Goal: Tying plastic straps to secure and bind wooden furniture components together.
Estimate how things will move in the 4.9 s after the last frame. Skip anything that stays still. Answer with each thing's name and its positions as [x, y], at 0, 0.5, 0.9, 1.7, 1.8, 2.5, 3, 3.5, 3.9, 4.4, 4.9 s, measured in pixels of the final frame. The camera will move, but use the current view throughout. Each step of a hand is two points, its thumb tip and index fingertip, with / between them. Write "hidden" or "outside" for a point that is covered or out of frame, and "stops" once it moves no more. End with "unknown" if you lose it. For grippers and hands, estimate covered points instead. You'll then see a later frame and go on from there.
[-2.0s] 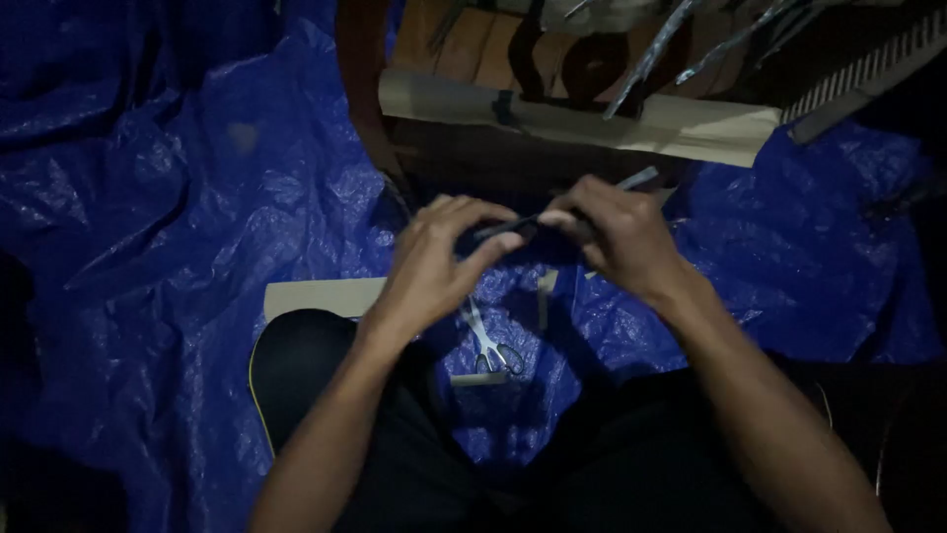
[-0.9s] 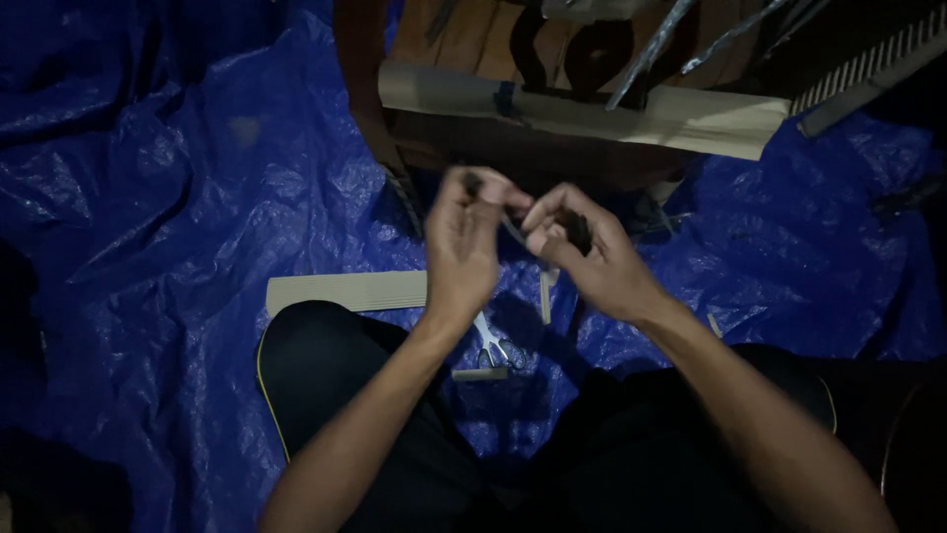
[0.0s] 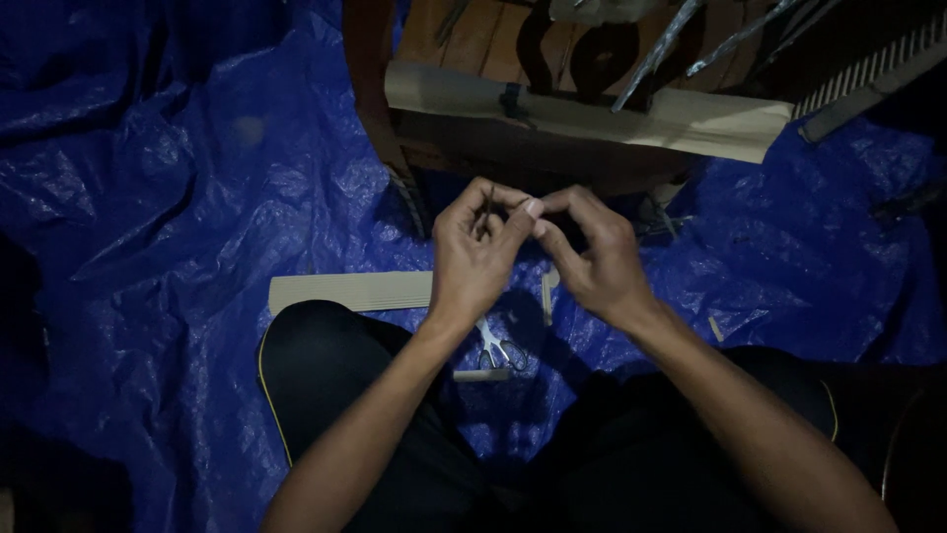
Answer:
dark grey plastic strap: [533, 215] [534, 208] [518, 190] [538, 188] [529, 216] [541, 234] [535, 217] [532, 210] [533, 209] [537, 206] [533, 201]
thin black plastic strip: hidden hidden hidden [503, 228] [504, 227] [507, 237] [501, 223] [494, 222] [487, 213] [498, 239] [492, 227]
left hand: [534, 206]/[528, 209] [528, 203]/[533, 236] [518, 200]/[533, 214] [522, 228]/[523, 214] [521, 231]/[516, 213] [537, 239]/[523, 220] [526, 222]/[519, 204] [525, 210]/[520, 198] [523, 214]/[524, 208] [536, 226]/[529, 196] [521, 208]/[517, 208]
right hand: [534, 227]/[539, 211] [546, 213]/[547, 202] [535, 227]/[532, 216] [536, 220]/[538, 220] [544, 216]/[543, 212] [544, 210]/[543, 223] [539, 218]/[529, 215] [539, 214]/[538, 211] [543, 214]/[562, 191] [549, 207]/[556, 184] [555, 201]/[559, 184]

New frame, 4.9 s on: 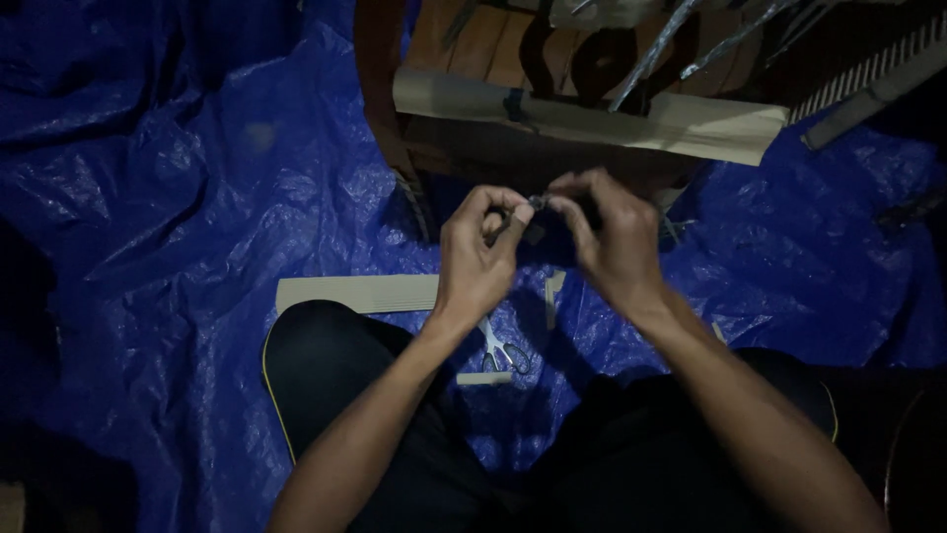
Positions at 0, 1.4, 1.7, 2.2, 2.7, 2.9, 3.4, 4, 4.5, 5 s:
dark grey plastic strap: [537, 203] [523, 203] [519, 216] [533, 234] [527, 237] [527, 254] [537, 263] [545, 266] [542, 266] [533, 178]
thin black plastic strip: [497, 228] hidden [424, 217] [488, 241] [486, 243] [482, 242] [484, 238] [489, 239] [490, 240] [399, 208]
left hand: [526, 210]/[522, 210] [483, 221]/[491, 239] [451, 192]/[443, 184] [531, 227]/[528, 230] [542, 227]/[527, 199] [531, 220]/[526, 212] [529, 222]/[522, 211] [531, 225]/[526, 219] [532, 227]/[528, 221] [438, 172]/[444, 174]
right hand: [559, 203]/[563, 187] [568, 200]/[564, 191] [570, 202]/[578, 201] [563, 201]/[562, 207] [545, 222]/[544, 218] [543, 226]/[545, 219] [544, 224]/[547, 217] [544, 222]/[550, 224] [543, 224]/[550, 229] [648, 155]/[644, 155]

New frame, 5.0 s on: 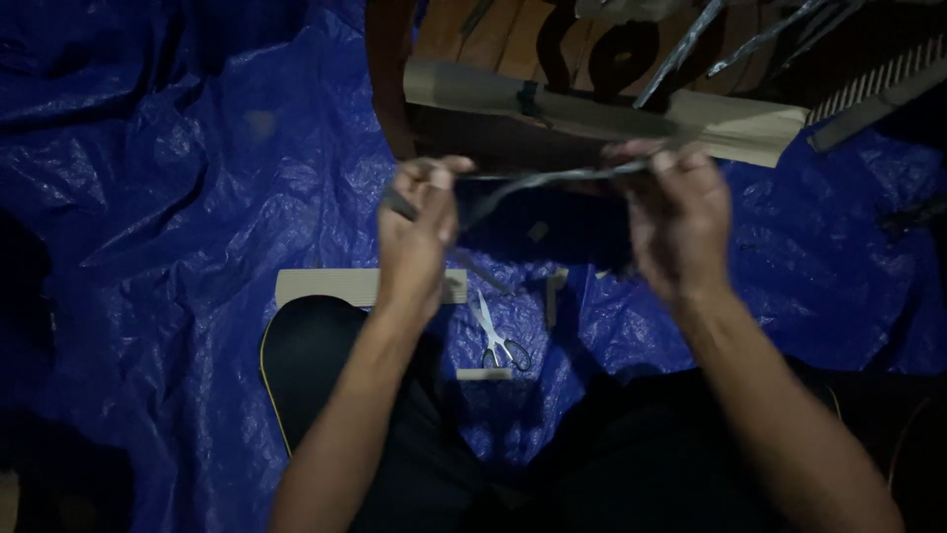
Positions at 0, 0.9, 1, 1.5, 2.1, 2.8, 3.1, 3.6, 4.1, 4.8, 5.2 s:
dark grey plastic strap: [540, 178] [444, 271] [466, 278] [480, 267] [507, 285] [466, 261] [508, 277] [528, 239] [524, 226] [486, 214] [498, 206]
thin black plastic strip: [402, 206] [402, 206] [425, 208] [554, 185] [554, 192] [524, 274] [537, 259] [560, 236] [606, 168] [527, 212] [557, 219]
left hand: [444, 170]/[449, 171] [443, 178]/[447, 182] [471, 182]/[470, 190] [442, 182]/[498, 175] [489, 193]/[517, 210] [384, 165]/[435, 186] [425, 171]/[445, 154] [530, 228]/[523, 216] [520, 216]/[529, 219] [466, 180]/[478, 189] [513, 211]/[510, 203]
right hand: [658, 156]/[654, 156] [679, 137]/[725, 99] [583, 199]/[603, 150] [533, 220]/[539, 236] [539, 219]/[536, 226] [486, 296]/[486, 282] [504, 269]/[504, 268] [528, 247]/[535, 248] [559, 205]/[555, 213] [515, 258]/[513, 258] [520, 248]/[523, 257]

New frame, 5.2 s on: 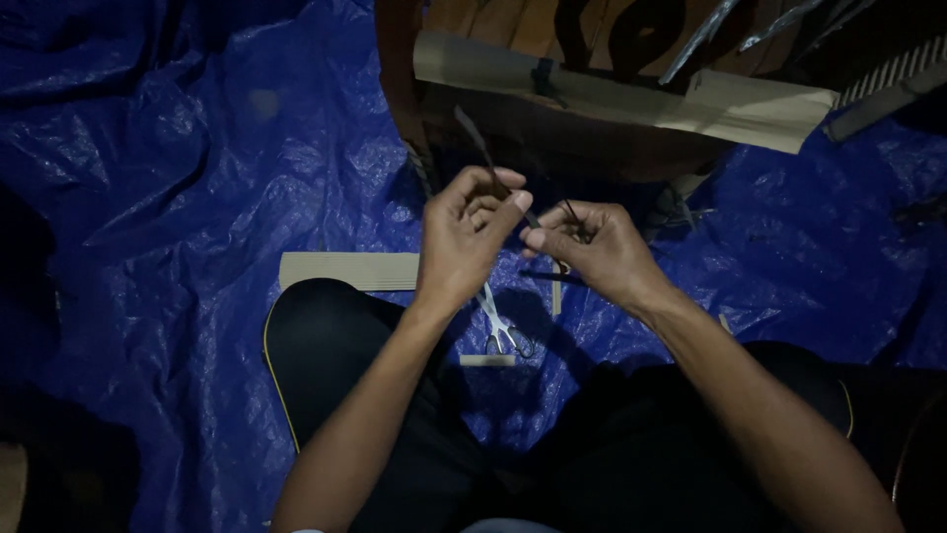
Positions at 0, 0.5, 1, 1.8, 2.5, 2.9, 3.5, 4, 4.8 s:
dark grey plastic strap: [507, 192] [514, 197] [535, 222] [546, 210] [540, 225] [539, 234] [543, 223] [549, 173] [661, 234]
thin black plastic strip: [568, 207] [569, 209] [567, 185] [552, 174] [554, 168] [549, 175] [666, 147] [791, 117] hidden
left hand: [523, 198]/[520, 190] [505, 184]/[512, 174] [533, 213]/[528, 210] [541, 208]/[533, 202] [538, 211]/[534, 209] [537, 214]/[531, 211] [535, 212]/[535, 211] [365, 150]/[366, 156] [384, 207]/[384, 206]
right hand: [529, 237]/[532, 246] [543, 220]/[534, 243] [542, 216]/[547, 205] [545, 215]/[549, 220] [550, 210]/[556, 210] [548, 213]/[554, 214] [551, 211]/[552, 212] [724, 131]/[717, 139] [682, 196]/[680, 217]

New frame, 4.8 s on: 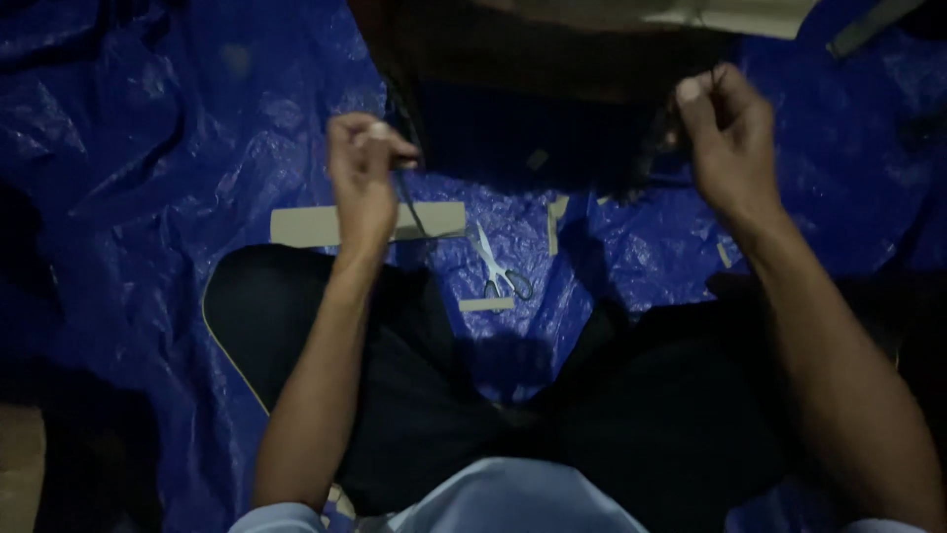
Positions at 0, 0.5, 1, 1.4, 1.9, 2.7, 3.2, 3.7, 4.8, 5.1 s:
dark grey plastic strap: [663, 126] [584, 121] [637, 95] [641, 145] [678, 58] outside [716, 3] [667, 72] [687, 46] [705, 5]
left hand: [382, 122]/[382, 124] [543, 175]/[539, 144] [554, 65]/[542, 27] [673, 62]/[712, 26] [677, 56]/[707, 15] [691, 18]/[698, 1] [703, 10]/[703, 3] [660, 43]/[683, 15] [654, 56]/[679, 25] [651, 49]/[676, 26]
right hand: [683, 80]/[682, 106] [605, 154]/[592, 172] [654, 140]/[629, 157] [643, 170]/[625, 172] [672, 60]/[663, 54] [712, 32]/[668, 17] [712, 25]/[659, 23] [695, 32]/[665, 81] [707, 50]/[703, 46] outside

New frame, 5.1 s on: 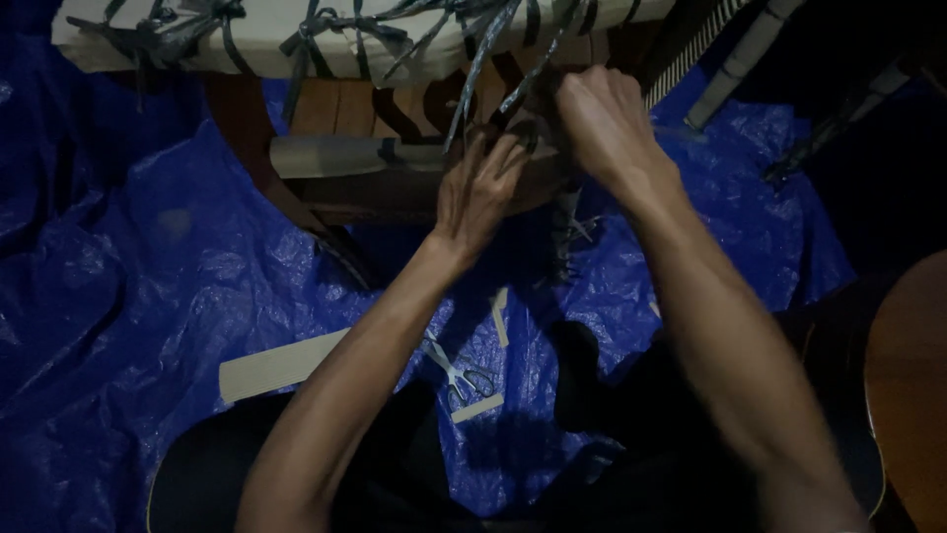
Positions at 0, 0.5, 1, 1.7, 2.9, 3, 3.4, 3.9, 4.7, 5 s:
dark grey plastic strap: [539, 130] [526, 127] [526, 148] [524, 157] [524, 146] [523, 157] [525, 135] [527, 130] [535, 134] [539, 131]
left hand: [507, 168]/[519, 150] [524, 171]/[517, 150] [508, 177]/[515, 133] [508, 162]/[517, 121] [503, 164]/[520, 138] [501, 178]/[525, 147] [502, 152]/[514, 125] [501, 140]/[499, 106] [518, 146]/[522, 120] [529, 145]/[523, 144]
right hand: [585, 114]/[581, 109] [538, 84]/[539, 70] [519, 148]/[529, 125] [537, 162]/[525, 177] [557, 130]/[539, 121] [541, 152]/[520, 132] [536, 131]/[520, 121] [543, 124]/[542, 138] [542, 134]/[543, 140] [568, 139]/[557, 124]

